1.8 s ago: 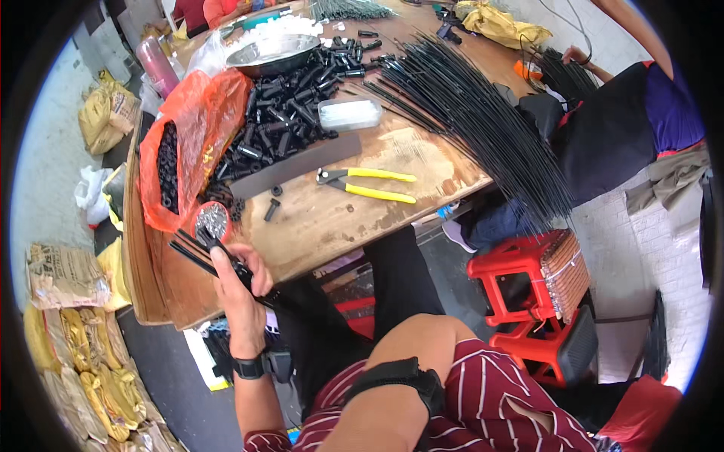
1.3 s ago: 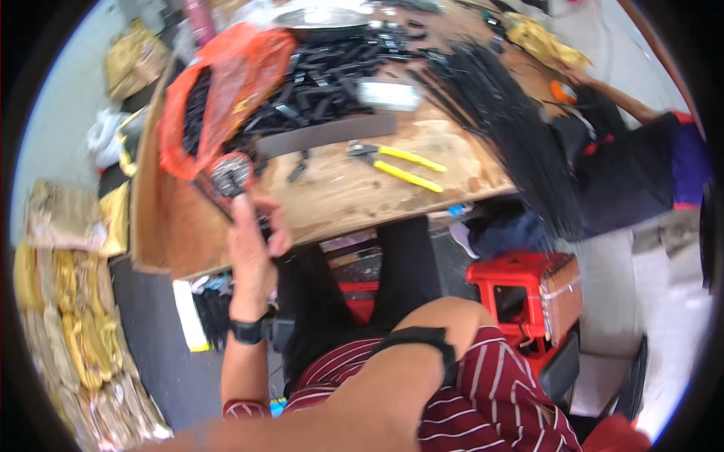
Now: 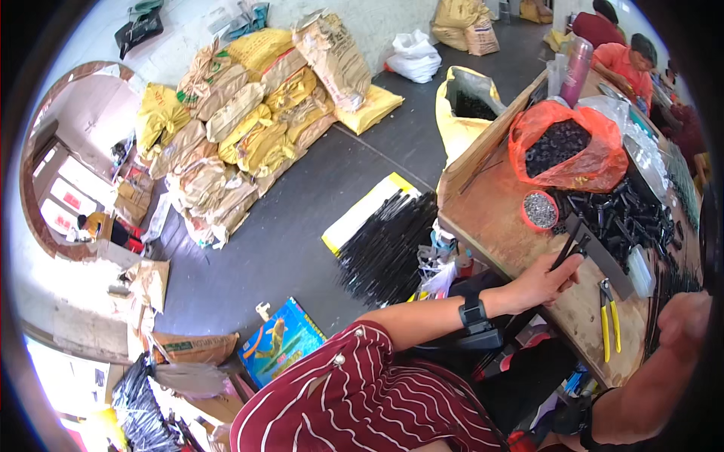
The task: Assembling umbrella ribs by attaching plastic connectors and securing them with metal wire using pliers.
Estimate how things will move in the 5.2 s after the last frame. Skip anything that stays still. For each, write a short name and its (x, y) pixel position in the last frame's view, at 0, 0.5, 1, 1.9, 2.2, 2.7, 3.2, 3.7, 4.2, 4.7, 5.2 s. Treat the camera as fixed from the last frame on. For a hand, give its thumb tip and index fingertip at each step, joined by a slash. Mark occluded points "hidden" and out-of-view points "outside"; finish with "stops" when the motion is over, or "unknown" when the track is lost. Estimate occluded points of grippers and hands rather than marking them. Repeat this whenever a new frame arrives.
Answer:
black umbrella rib bundle with runner: (541, 288) (540, 275) (546, 283) (540, 287) (540, 288) (548, 290) (536, 276) (531, 275) (520, 266) stops
yellow-handled pliers: (610, 314) (610, 314) (610, 314) (610, 314) (608, 304) (615, 303) (601, 279) (601, 282) (602, 300) (585, 249) (579, 220)
left hand: (577, 256)/(574, 284) (562, 243)/(563, 271) (572, 246)/(570, 275) (571, 240)/(569, 266) (571, 239)/(569, 267) (580, 242)/(577, 275) (562, 232)/(562, 265) (557, 229)/(556, 261) (536, 222)/(541, 252) stops

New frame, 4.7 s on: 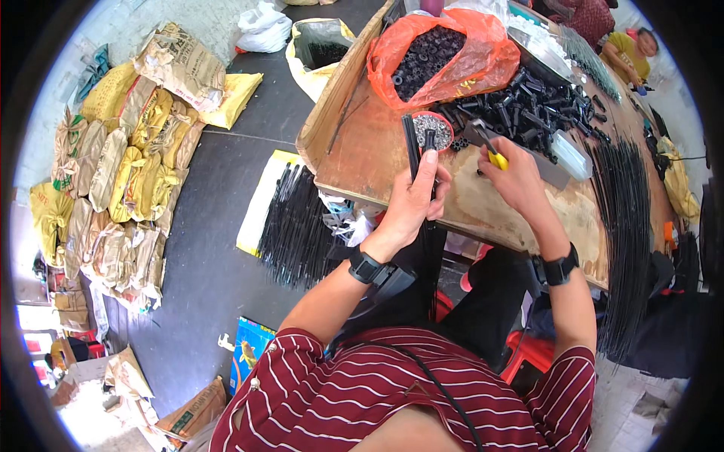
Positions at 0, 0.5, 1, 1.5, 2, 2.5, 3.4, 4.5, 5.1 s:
black umbrella rib bundle with runner: (428, 209) (425, 203) (422, 205) (423, 202) (425, 203) (451, 220) (476, 219) (483, 234) (478, 232)
yellow-handled pliers: (497, 159) (476, 129) (452, 124) (440, 121) (474, 132) (519, 191) (566, 203) (549, 227) (546, 215)
left hand: (427, 152)/(445, 182) (425, 155)/(445, 184) (419, 154)/(441, 188) (421, 154)/(443, 186) (426, 156)/(446, 187) (464, 160)/(478, 181) (493, 172)/(500, 186) (513, 173)/(524, 197) (509, 170)/(520, 199)
right hand: (484, 162)/(488, 152) (470, 134)/(474, 125) (451, 130)/(454, 119) (441, 129)/(441, 119) (458, 145)/(460, 132) (490, 191)/(490, 175) (513, 186)/(523, 177) (519, 204)/(522, 188) (514, 201)/(519, 194)

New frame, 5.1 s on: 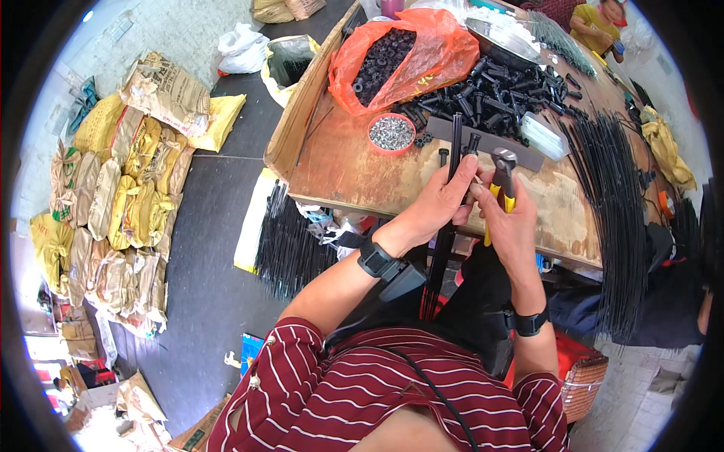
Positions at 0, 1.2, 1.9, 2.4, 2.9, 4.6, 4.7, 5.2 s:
black umbrella rib bundle with runner: (447, 224) (441, 224) (438, 224) (437, 217) (315, 203) hidden hidden hidden
yellow-handled pliers: (501, 194) (505, 221) (507, 220) (533, 203) (536, 218) stops
left hand: (469, 157)/(488, 186) (466, 161)/(472, 193) (458, 155)/(467, 189) (464, 176)/(475, 186) (324, 168)/(341, 218) (495, 142)/(505, 121) (500, 149)/(507, 130) (495, 145)/(500, 132)
right hand: (482, 189)/(487, 181) (500, 217)/(498, 228) (498, 220)/(496, 210) (526, 201)/(533, 191) (429, 353)/(424, 334) (508, 144)/(500, 134) (511, 143)/(499, 137) (517, 150)/(508, 147)

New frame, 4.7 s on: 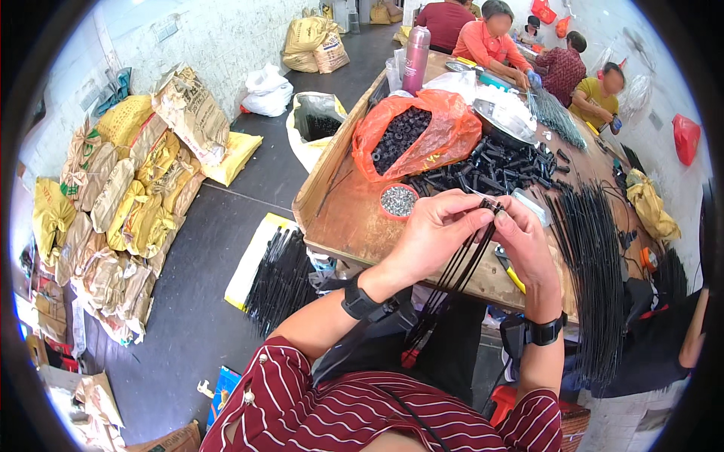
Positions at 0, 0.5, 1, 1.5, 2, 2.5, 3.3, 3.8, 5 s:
black umbrella ribs threaded on wire: (458, 271) (464, 274) (457, 278) (455, 276) (455, 279) (460, 282) (481, 273) (493, 279) (446, 271)
left hand: (486, 219)/(494, 205) (483, 217)/(488, 206) (486, 214)/(484, 207) (476, 189)/(483, 205) (478, 196)/(485, 206) (487, 197)/(493, 203) (501, 216)/(493, 199) (425, 207)/(425, 204) (450, 194)/(463, 177)
right hand: (496, 215)/(487, 211) (500, 221)/(494, 218) (486, 226)/(488, 217) (489, 209)/(482, 217) (475, 228)/(480, 221) (488, 224)/(483, 219) (541, 212)/(532, 220) (548, 218)/(540, 226) (480, 202)/(467, 207)

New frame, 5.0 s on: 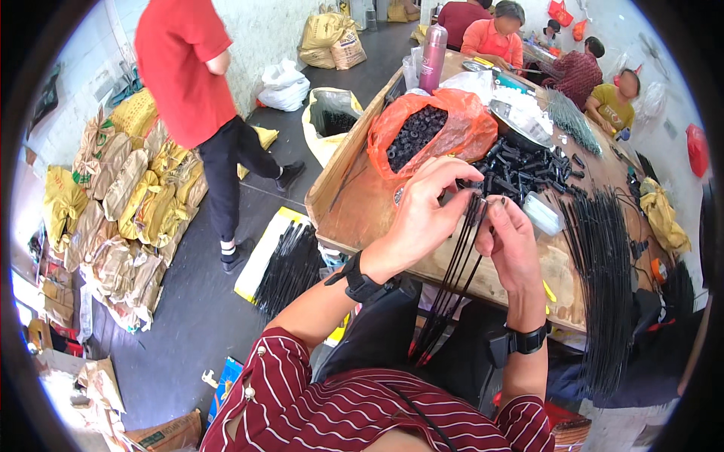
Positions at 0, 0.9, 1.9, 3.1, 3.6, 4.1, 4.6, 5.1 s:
black plastic ring connector: (467, 185) (485, 196) (494, 201) (488, 197) (493, 196) (494, 199) (487, 196) (483, 195)
left hand: (464, 194)/(478, 177) (477, 203)/(483, 185) (483, 206)/(489, 190) (484, 201)/(493, 185) (486, 198)/(498, 185) (483, 201)/(495, 187) (489, 211)/(491, 193) (482, 209)/(489, 188)
right hand: (494, 203)/(481, 208) (481, 222)/(474, 212) (477, 219)/(474, 213) (476, 217)/(474, 214) (485, 222)/(480, 219) (484, 223)/(480, 220) (476, 221)/(471, 219) (479, 223)/(475, 226)

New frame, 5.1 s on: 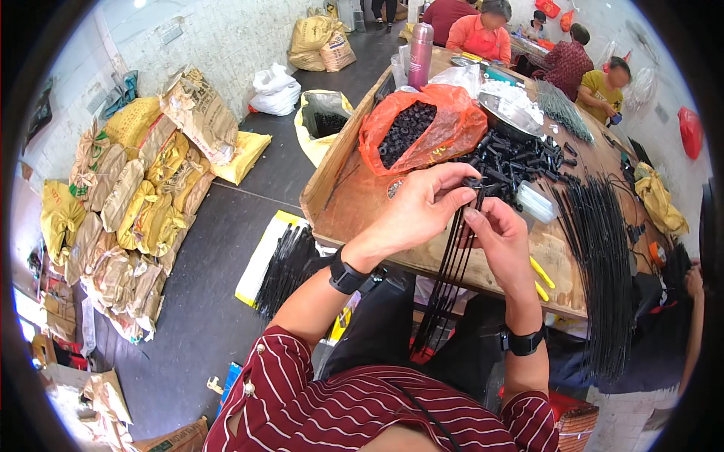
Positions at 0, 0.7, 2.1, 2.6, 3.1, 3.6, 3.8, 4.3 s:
left hand: (472, 198)/(478, 177) (470, 194)/(476, 173) (467, 187)/(472, 172) (469, 190)/(478, 181) (459, 185)/(469, 170) (458, 190)/(469, 171) (460, 196)/(472, 174) (461, 199)/(469, 180)
right hand: (470, 213)/(466, 216) (457, 212)/(454, 211) (487, 193)/(487, 194) (490, 194)/(494, 191) (476, 209)/(479, 204) (461, 226)/(463, 223) stops

